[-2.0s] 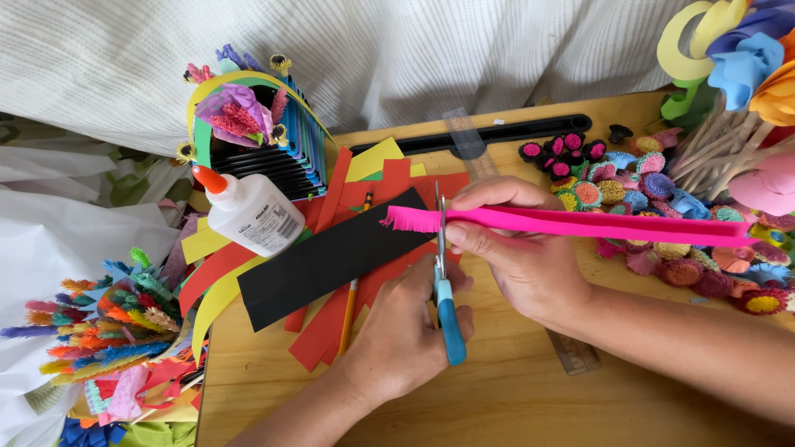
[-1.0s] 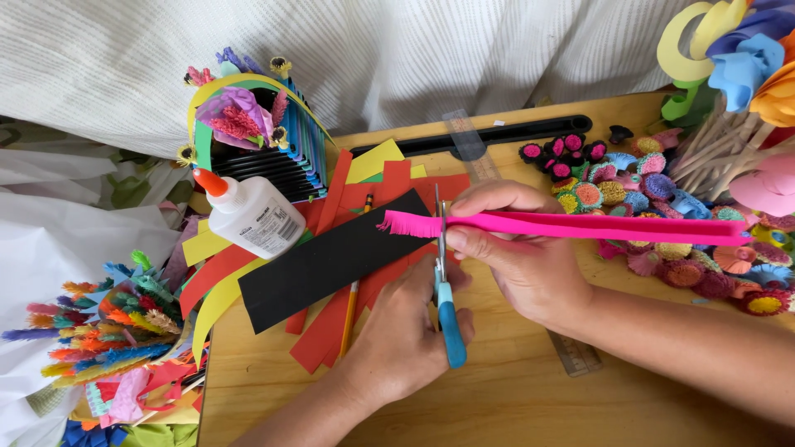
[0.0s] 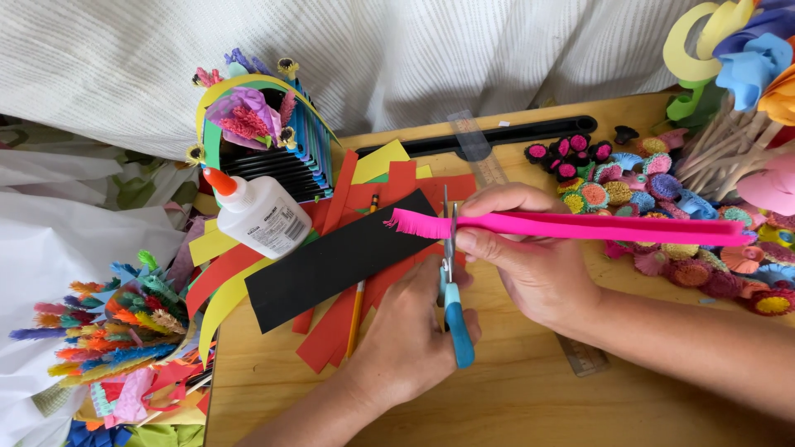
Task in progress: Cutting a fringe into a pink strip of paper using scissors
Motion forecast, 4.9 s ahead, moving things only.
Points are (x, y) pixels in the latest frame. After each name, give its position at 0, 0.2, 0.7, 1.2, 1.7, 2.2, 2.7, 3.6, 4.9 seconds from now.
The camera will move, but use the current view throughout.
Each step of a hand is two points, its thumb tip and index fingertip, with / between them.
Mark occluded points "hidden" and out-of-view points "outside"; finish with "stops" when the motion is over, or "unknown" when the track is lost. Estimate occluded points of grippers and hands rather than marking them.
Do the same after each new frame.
left hand: (468, 319)/(465, 276) (464, 311)/(463, 282) (461, 312)/(459, 288) (462, 310)/(461, 286) (463, 309)/(460, 288) (462, 312)/(458, 289) (458, 312)/(455, 290) (462, 312)/(460, 287) (464, 311)/(464, 288)

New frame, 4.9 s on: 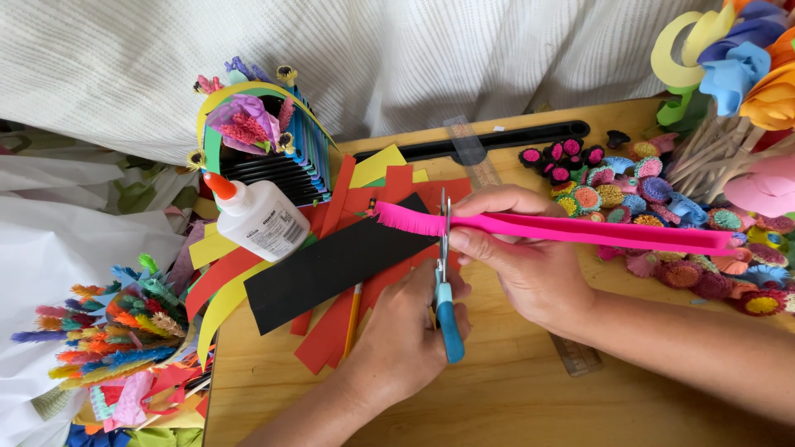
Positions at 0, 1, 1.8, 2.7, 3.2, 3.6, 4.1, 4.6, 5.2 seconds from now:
pink paper strip: (554, 230) (549, 229) (544, 226) (542, 228) (541, 229) stops

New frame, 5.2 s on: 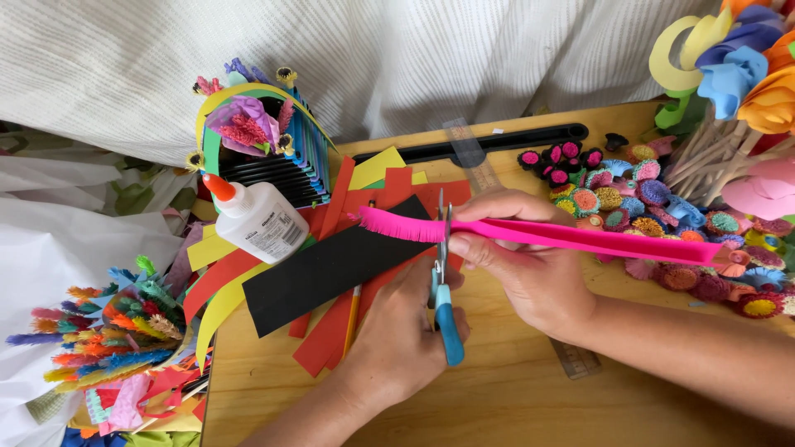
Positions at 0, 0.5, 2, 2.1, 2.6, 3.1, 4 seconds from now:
pink paper strip: (537, 233) (530, 235) (518, 233) (519, 231) (528, 231) (519, 229) (515, 232)

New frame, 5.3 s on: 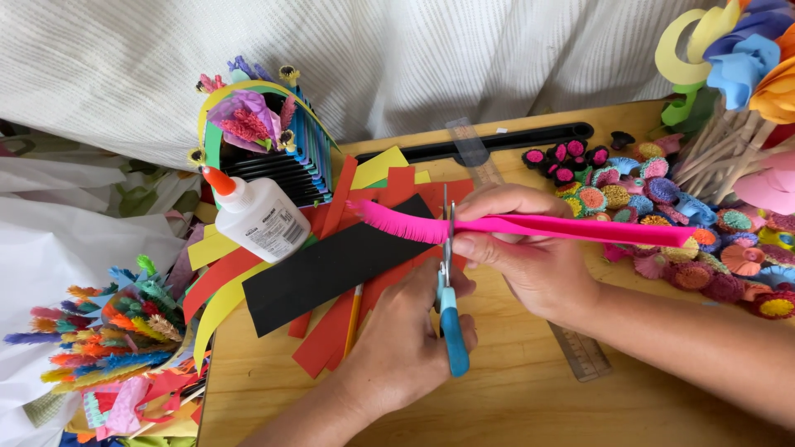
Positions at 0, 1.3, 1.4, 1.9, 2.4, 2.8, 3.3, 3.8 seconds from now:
left hand: (465, 325)/(466, 279) (463, 323)/(469, 277) (460, 315)/(462, 290) (458, 315)/(460, 295) (458, 313)/(457, 291) (458, 313)/(455, 293) (464, 319)/(462, 282) (465, 319)/(461, 283)

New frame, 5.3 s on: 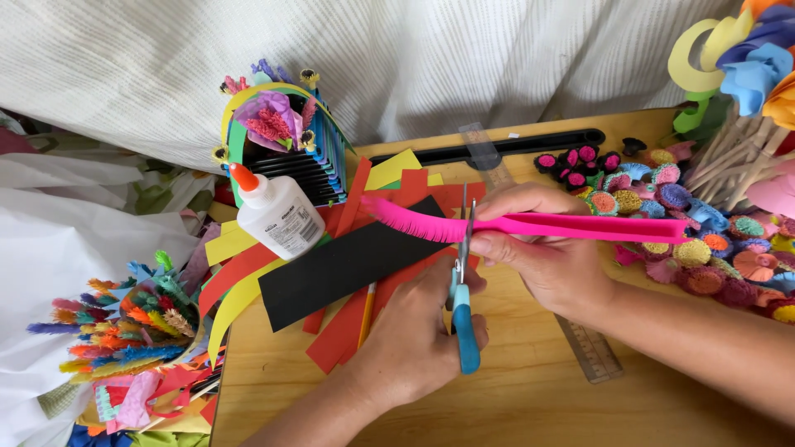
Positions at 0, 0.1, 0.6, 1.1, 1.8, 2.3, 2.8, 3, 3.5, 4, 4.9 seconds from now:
blue-handled scissors: (461, 281) (461, 281) (460, 280) (431, 258) (334, 224) (334, 225) (334, 226) (334, 225) (317, 221) (341, 219) (463, 275)
pink paper strip: (525, 225) (524, 224) (524, 223) (557, 175) (549, 217) (548, 212) (550, 216) (551, 217) (527, 203) (545, 168) (529, 211)
left hand: (478, 324)/(478, 279) (477, 319)/(478, 287) (472, 319)/(477, 293) (478, 299)/(470, 266) (407, 234)/(379, 214) (410, 237)/(381, 213) (407, 236)/(378, 214) (408, 235)/(377, 214) (391, 228)/(362, 205) (407, 232)/(381, 208) (486, 315)/(486, 256)
right hand: (474, 243)/(482, 222) (474, 240)/(481, 217) (474, 240)/(483, 216) (516, 173)/(520, 161) (499, 214)/(498, 208) (499, 211)/(497, 204) (482, 230)/(489, 209) (481, 229)/(488, 210) (495, 212)/(492, 196) (511, 175)/(509, 155) (493, 222)/(493, 201)

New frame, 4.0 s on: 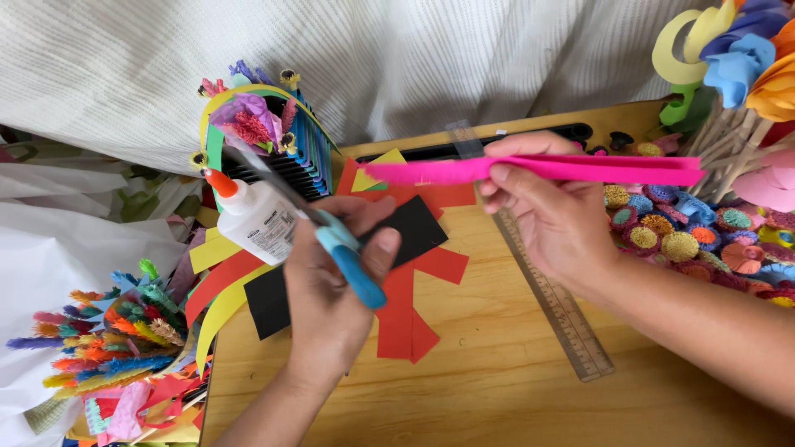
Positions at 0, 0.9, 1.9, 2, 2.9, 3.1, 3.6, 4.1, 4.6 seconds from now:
blue-handled scissors: (322, 225) (450, 277) stops
pink paper strip: (529, 166) (514, 212) (506, 218) stops
left hand: (390, 237)/(363, 212) (474, 317)/(473, 257) (469, 315)/(457, 282) (468, 315)/(458, 282) (471, 319)/(463, 284) (470, 317)/(465, 282) stops
right hand: (496, 175)/(493, 154) (478, 223)/(478, 202) (469, 232)/(478, 211) (469, 233)/(478, 212) stops

